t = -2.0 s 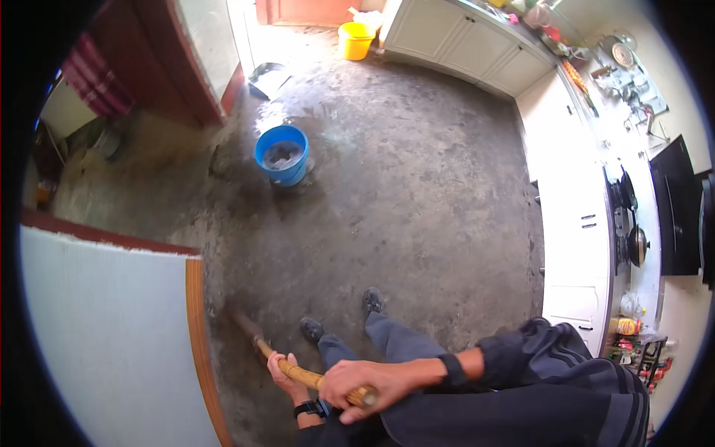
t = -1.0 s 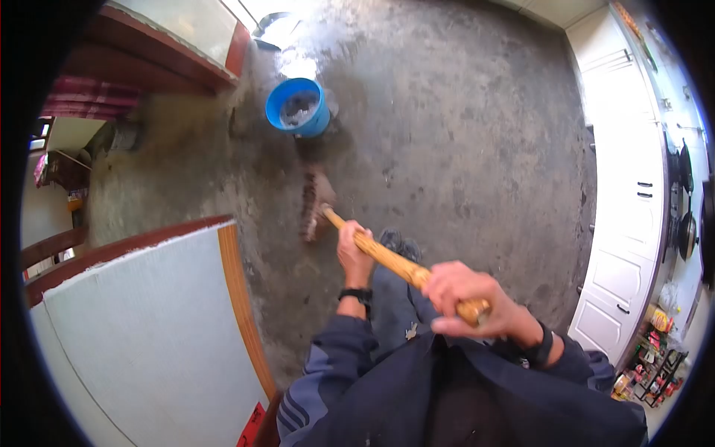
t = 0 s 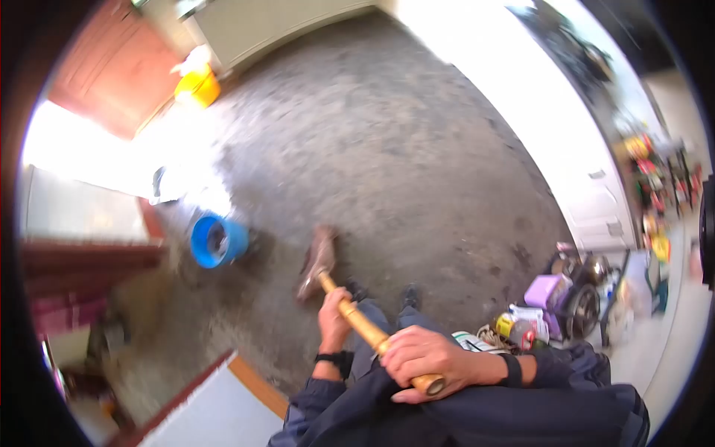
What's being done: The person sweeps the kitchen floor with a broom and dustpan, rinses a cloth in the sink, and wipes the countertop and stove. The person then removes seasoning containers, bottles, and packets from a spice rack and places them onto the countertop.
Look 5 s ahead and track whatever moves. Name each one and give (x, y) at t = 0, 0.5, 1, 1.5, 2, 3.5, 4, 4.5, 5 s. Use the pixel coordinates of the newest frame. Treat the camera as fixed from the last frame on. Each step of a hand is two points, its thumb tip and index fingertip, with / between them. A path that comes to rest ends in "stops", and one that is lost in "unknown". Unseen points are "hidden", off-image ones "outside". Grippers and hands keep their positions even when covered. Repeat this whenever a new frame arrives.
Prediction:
bamboo-handled broom: (337, 297) (442, 268) (383, 273) (537, 284) (547, 274) (413, 100) (294, 20) (219, 55) (185, 78)
left hand: (355, 304)/(348, 299) (413, 296)/(406, 279) (360, 355)/(361, 348) (530, 321)/(528, 307) (559, 301)/(556, 297) (419, 102)/(421, 106) (279, 33)/(285, 43) (147, 82)/(154, 82) (103, 121)/(111, 119)
right hand: (398, 397)/(412, 382) (467, 364)/(480, 348) (471, 349)/(458, 325) (477, 287)/(469, 296) (507, 275)/(505, 279) (381, 128)/(376, 144) (292, 69)/(286, 87) (339, 13)/(335, 20) (332, 6)/(334, 11)

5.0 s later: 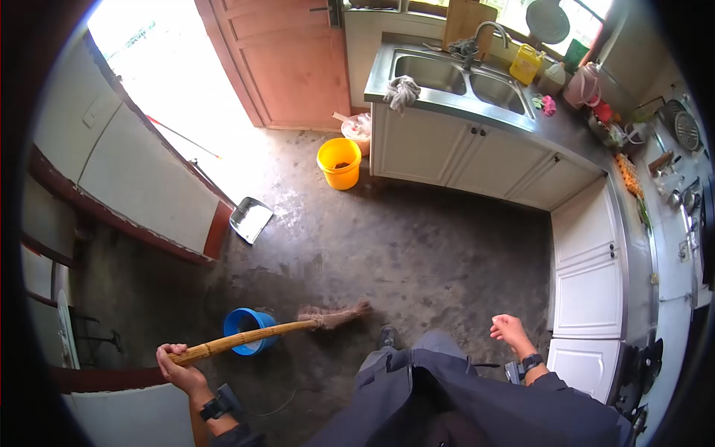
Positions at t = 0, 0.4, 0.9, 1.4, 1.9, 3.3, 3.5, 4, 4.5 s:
bamboo-handled broom: (274, 330) (282, 289) (264, 275) (210, 263) (236, 294) (324, 264) (334, 271) (338, 329) (306, 434)
long-handled gray dustpan: (250, 219) (250, 219) (250, 219) (250, 219) (250, 219) (246, 228) (256, 248) (287, 292) (299, 320)
left hand: (159, 349)/(169, 347) (158, 310)/(166, 306) (154, 313)/(158, 311) (142, 306)/(146, 302) (193, 366)/(197, 371) (342, 246)/(347, 248) (336, 270)/(342, 272) (366, 273)/(370, 277) (358, 411)/(360, 417)
right hand: (495, 319)/(492, 322) (469, 254)/(469, 259) (396, 161)/(397, 165) (300, 144)/(302, 148) (210, 158)/(199, 155) (191, 191)/(191, 187) (198, 205)/(199, 197) (211, 254)/(213, 252) (239, 340)/(242, 338)

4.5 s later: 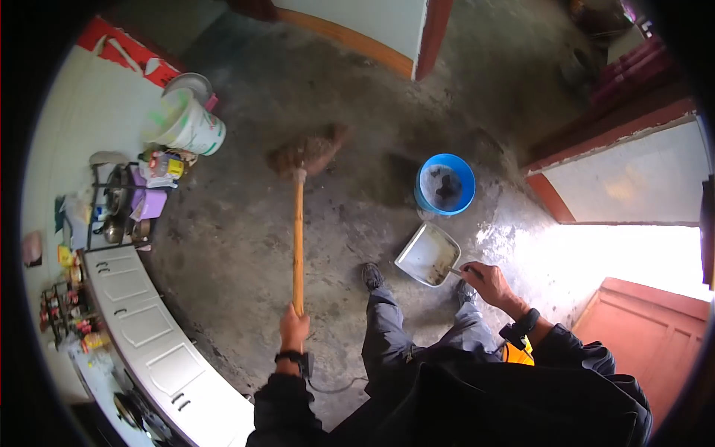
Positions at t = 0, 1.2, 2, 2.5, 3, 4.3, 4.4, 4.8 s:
bamboo-handled broom: (298, 223) (312, 244) (382, 294) (348, 272) (309, 286) (308, 361) (310, 359) (387, 362)
long-handled gray dustpan: (428, 255) (401, 240) (409, 246) (401, 240) (397, 240) (429, 282) (438, 290) (444, 291)
left hand: (305, 315)/(296, 307) (302, 338)/(293, 332) (344, 388)/(335, 382) (342, 371)/(334, 365) (318, 394)/(311, 389) (330, 429)/(323, 428) (332, 418)/(326, 416) (385, 431)/(373, 429)
right hand: (466, 275)/(465, 270) (400, 281)/(401, 274) (399, 279)/(400, 275) (405, 282)/(404, 275) (392, 284)/(395, 280) (466, 345)/(466, 335) (472, 348)/(473, 340) (458, 369)/(459, 360)

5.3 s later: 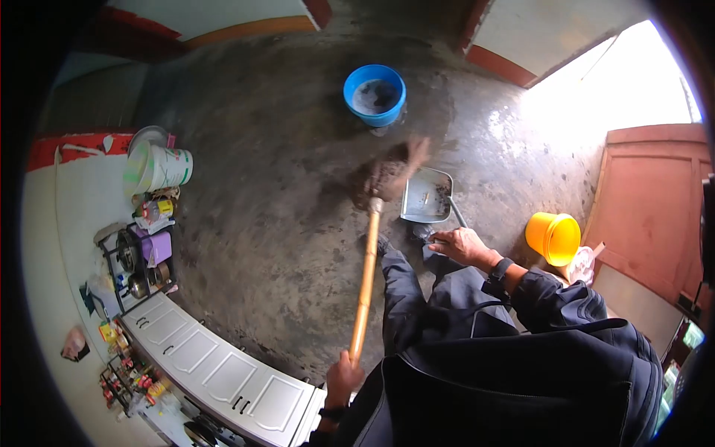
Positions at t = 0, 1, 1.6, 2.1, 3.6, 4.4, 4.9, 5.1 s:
bamboo-handled broom: (370, 257) (416, 215) (473, 156) (569, 98) (581, 111) hidden hidden hidden
long-handled gray dustpan: (428, 196) (463, 204) (524, 184) (531, 193) (524, 197) stops
black smartphone: hidden hidden hidden hidden hidden (434, 339) (559, 367) (550, 364)
left hand: (359, 362)/(349, 360) (381, 314)/(373, 305) (416, 238)/(402, 223) (556, 40)/(547, 32) (557, 135)/(552, 132) (564, 274)/(558, 276) (568, 388)/(553, 375) (549, 397)/(549, 383)
right hand: (432, 248)/(434, 240) (552, 214)/(557, 212) (595, 210)/(593, 213) (605, 217)/(605, 217) (486, 211)/(484, 213) (414, 362)/(414, 331) (508, 390)/(556, 368) (526, 383)/(561, 357)

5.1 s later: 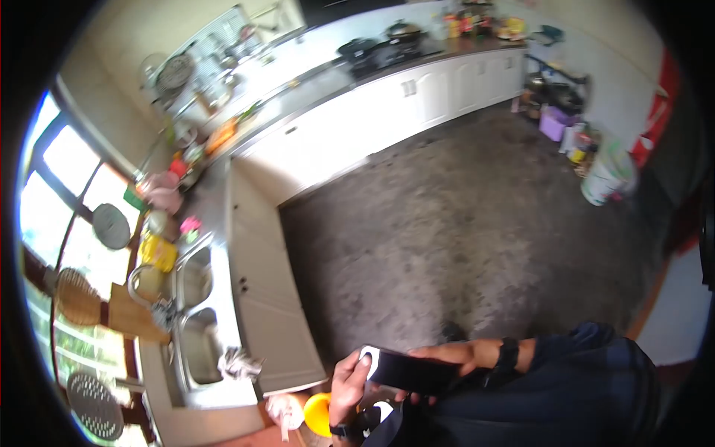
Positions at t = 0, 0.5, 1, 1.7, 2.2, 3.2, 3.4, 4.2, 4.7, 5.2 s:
black smartphone: (409, 372) (418, 311) (400, 209) (343, 180) (306, 162) (289, 175) (318, 195) hidden hidden hidden
gray cleaning cloth: (239, 363) (239, 363) (239, 363) (239, 363) (239, 363) (239, 363) (239, 363) (233, 355) (240, 373) (227, 306)
left hand: (368, 357)/(380, 362) (380, 298)/(394, 307) (336, 286)/(347, 285) (303, 271)/(313, 272) (289, 274)/(294, 273) (290, 284)/(294, 284) (276, 299)/(280, 300) (232, 354)/(217, 355) (234, 375)/(220, 377) (226, 293)/(210, 306)
right hand: (411, 350)/(394, 381) (413, 298)/(405, 330) (412, 192)/(385, 214) (360, 164)/(332, 182) (317, 146)/(296, 169) (295, 160)/(280, 181) (318, 191)/(323, 205) (358, 243)/(364, 244) (363, 258)/(368, 259) (350, 230)/(353, 231)

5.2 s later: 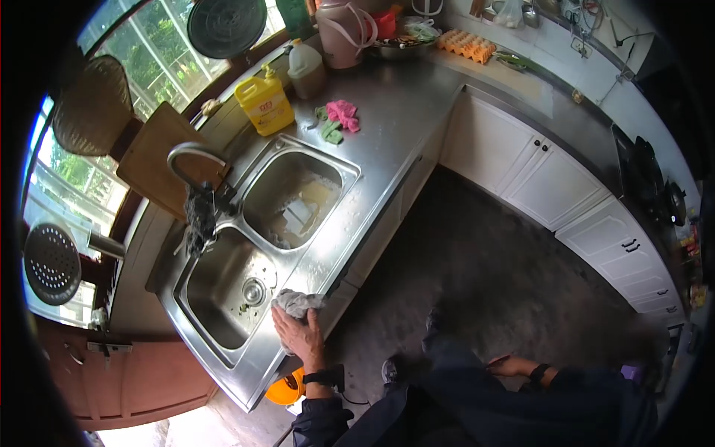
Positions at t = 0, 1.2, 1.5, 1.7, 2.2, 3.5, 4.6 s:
gray cleaning cloth: (296, 304) (406, 79) (341, 93) (338, 105) (398, 114) (278, 146) (321, 207)
left hand: (311, 311)/(276, 305) (410, 77)/(398, 65) (350, 89)/(337, 83) (350, 102)/(338, 100) (407, 111)/(393, 95) (286, 133)/(278, 133) (322, 197)/(317, 186)
right hand: (488, 371)/(487, 368) (547, 225)/(545, 232) (548, 198)/(546, 204) (545, 217)/(543, 221) (539, 169)/(538, 170) (526, 177)/(525, 180) (517, 159)/(516, 163)

